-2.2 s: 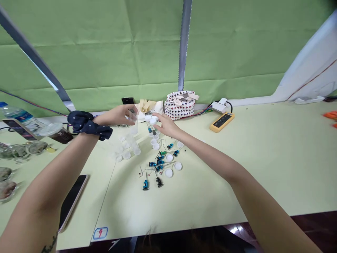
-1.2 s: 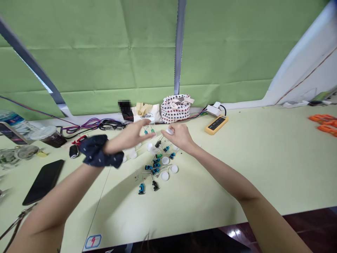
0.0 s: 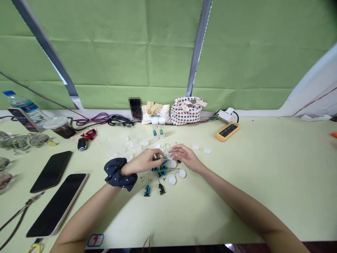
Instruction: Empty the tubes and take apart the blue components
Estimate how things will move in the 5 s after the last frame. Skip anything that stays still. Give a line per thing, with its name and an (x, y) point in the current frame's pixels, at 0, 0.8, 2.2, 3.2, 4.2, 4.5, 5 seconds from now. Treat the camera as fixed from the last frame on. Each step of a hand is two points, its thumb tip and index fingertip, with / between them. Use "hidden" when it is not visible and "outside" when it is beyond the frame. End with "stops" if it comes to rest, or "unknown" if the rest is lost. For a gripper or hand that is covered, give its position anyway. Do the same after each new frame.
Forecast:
clear plastic tube: (161, 156) (151, 158) (88, 156) (106, 156) hidden hidden hidden
clear plastic tube: (162, 130) (162, 130) (162, 130) (164, 150) (164, 147) (162, 148) (160, 150)
white tube cap: (162, 121) (162, 121) (162, 121) (172, 143) (186, 149) hidden hidden
green component with metal wire: (161, 131) (161, 131) (161, 131) (161, 154) (159, 148) (161, 147) (162, 150)
left hand: (165, 160)/(165, 159) (156, 162)/(152, 154) (98, 157)/(91, 154) (167, 159)/(161, 146) (165, 151)/(165, 145) (163, 153)/(163, 146) (164, 156)/(163, 148)
right hand: (175, 155)/(172, 150) (173, 163)/(172, 163) (171, 133)/(172, 126) (171, 138)/(175, 143) (183, 144)/(183, 143) (179, 149)/(176, 147) (174, 150)/(173, 151)

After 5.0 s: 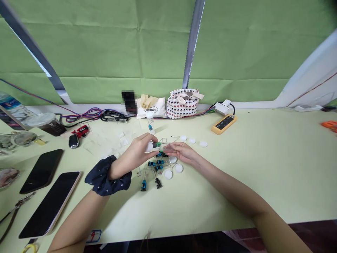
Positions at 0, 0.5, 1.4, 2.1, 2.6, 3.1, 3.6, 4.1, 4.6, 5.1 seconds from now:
clear plastic tube: (155, 145) (150, 144) (159, 137) (161, 121) stops
clear plastic tube: (150, 126) (150, 126) (150, 126) (150, 126) (162, 132) (166, 144) (156, 147) (155, 147) (157, 145) (151, 145)
white tube cap: (150, 115) (150, 115) (150, 115) (150, 115) (169, 125) (189, 139) (180, 145) hidden hidden hidden
green component with metal wire: (157, 145) (164, 143) hidden hidden hidden hidden hidden hidden hidden hidden
blue component with metal wire: (150, 127) (150, 127) (150, 127) (150, 127) (151, 134) (152, 141) (153, 149) (152, 149) (155, 146) hidden
left hand: (159, 151)/(158, 143) (152, 149)/(149, 142) (164, 143)/(161, 131) (173, 161)/(169, 146) (167, 145)/(160, 131) (169, 148)/(168, 155) (160, 151)/(163, 142) (159, 149)/(159, 145) (160, 148)/(160, 144) (152, 153)/(153, 148)
right hand: (170, 145)/(169, 146) (178, 138)/(177, 139) (161, 131)/(162, 124) (158, 117)/(156, 107) (160, 127)/(167, 127) (190, 137)/(189, 137) (181, 143)/(178, 144) (174, 151)/(170, 151) (176, 145)/(170, 144) (177, 143)/(177, 148)

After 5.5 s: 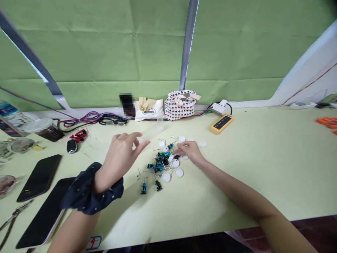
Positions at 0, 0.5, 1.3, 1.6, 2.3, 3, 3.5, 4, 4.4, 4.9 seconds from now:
bunch of clear plastic tubes: (103, 146) (103, 146) (112, 152) (113, 150) (108, 143) (123, 126) (132, 123) (136, 126) (139, 127) (139, 127)
left hand: (145, 143)/(142, 139) (155, 135)/(153, 131) (114, 165)/(76, 151) unknown
right hand: (176, 144)/(178, 148) (164, 135)/(167, 119) (146, 147)/(145, 121) (139, 152)/(144, 124) (130, 158)/(133, 126) (136, 140)/(139, 114) (142, 135)/(147, 112) (149, 136)/(153, 115) (177, 137)/(175, 133) (186, 143)/(181, 144)

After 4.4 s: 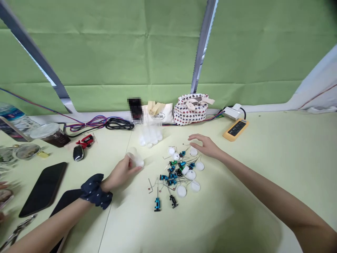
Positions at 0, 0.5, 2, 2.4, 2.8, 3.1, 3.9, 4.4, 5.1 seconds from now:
blue component with metal wire: (157, 204) (157, 204) (157, 204) (157, 204) (157, 204) (157, 204) (157, 204) (157, 204) (163, 199)
white tube cap: (182, 190) (182, 190) (182, 190) (182, 190) (182, 190) (182, 190) (182, 190) (195, 207) hidden
white tube cap: (195, 186) (195, 186) (195, 186) (199, 186) (205, 186) (213, 196) hidden hidden hidden
left hand: (139, 167)/(133, 164) (147, 153)/(140, 152) (195, 144)/(194, 141) (189, 180)/(188, 181) (187, 178)/(190, 174) (199, 178)/(195, 177) (179, 136)/(181, 135) (168, 171)/(168, 166) (168, 202)/(166, 199)
right hand: (191, 144)/(188, 140) (200, 151)/(194, 151) (195, 192)/(193, 177) (199, 191)/(200, 183) (206, 185)/(205, 183) (215, 190)/(216, 190) (190, 137)/(187, 135) (202, 213)/(200, 213) (184, 152)/(179, 151)

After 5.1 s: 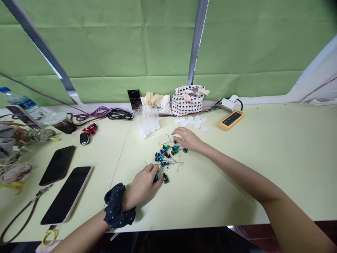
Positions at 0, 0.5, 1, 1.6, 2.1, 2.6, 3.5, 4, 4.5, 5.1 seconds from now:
blue component with metal wire: (156, 176) (143, 158) (146, 157) (154, 157) (162, 162) (158, 161) (158, 163) (159, 165) (159, 164) (160, 170)
thin metal hex key: hidden hidden (172, 202) (170, 218) (179, 163) (166, 158) (162, 158) (161, 161) (161, 162) (163, 163)
left hand: (159, 178)/(159, 176) (146, 163)/(145, 154) (147, 160)/(152, 153) (157, 162)/(160, 155) (163, 164)/(169, 158) (159, 165)/(165, 158) (157, 165)/(160, 160) (159, 166)/(161, 162) (161, 169)/(161, 163) (160, 169)/(164, 170)
right hand: (176, 138)/(172, 137) (169, 173)/(169, 173) (184, 208)/(177, 210) (183, 230)/(176, 223) (186, 168)/(188, 171) (172, 159)/(170, 159) (164, 159)/(168, 165) (163, 161)/(165, 168) (164, 164)/(167, 173) (170, 166)/(166, 169)

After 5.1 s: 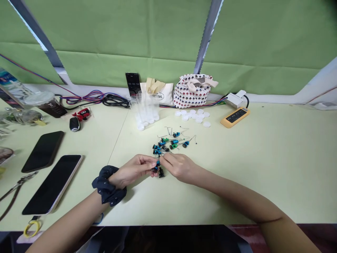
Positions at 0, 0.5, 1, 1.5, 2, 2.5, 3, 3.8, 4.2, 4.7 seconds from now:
blue component with metal wire: (157, 165) (154, 168) (155, 166) (153, 157) (155, 158) (155, 159) (154, 157) stops
left hand: (157, 164)/(161, 165) (156, 164)/(160, 166) (157, 164)/(162, 164) (152, 156)/(154, 153) (154, 162)/(155, 155) (155, 160)/(158, 156) (155, 161)/(157, 154) (153, 158)/(157, 154) stops
right hand: (168, 161)/(164, 164) (161, 171)/(158, 171) (161, 173)/(149, 175) (165, 159)/(159, 158) (162, 159)/(160, 161) (165, 159)/(162, 158) (165, 154)/(167, 151) (167, 157)/(164, 158) (165, 154)/(165, 151) (164, 160)/(163, 159)

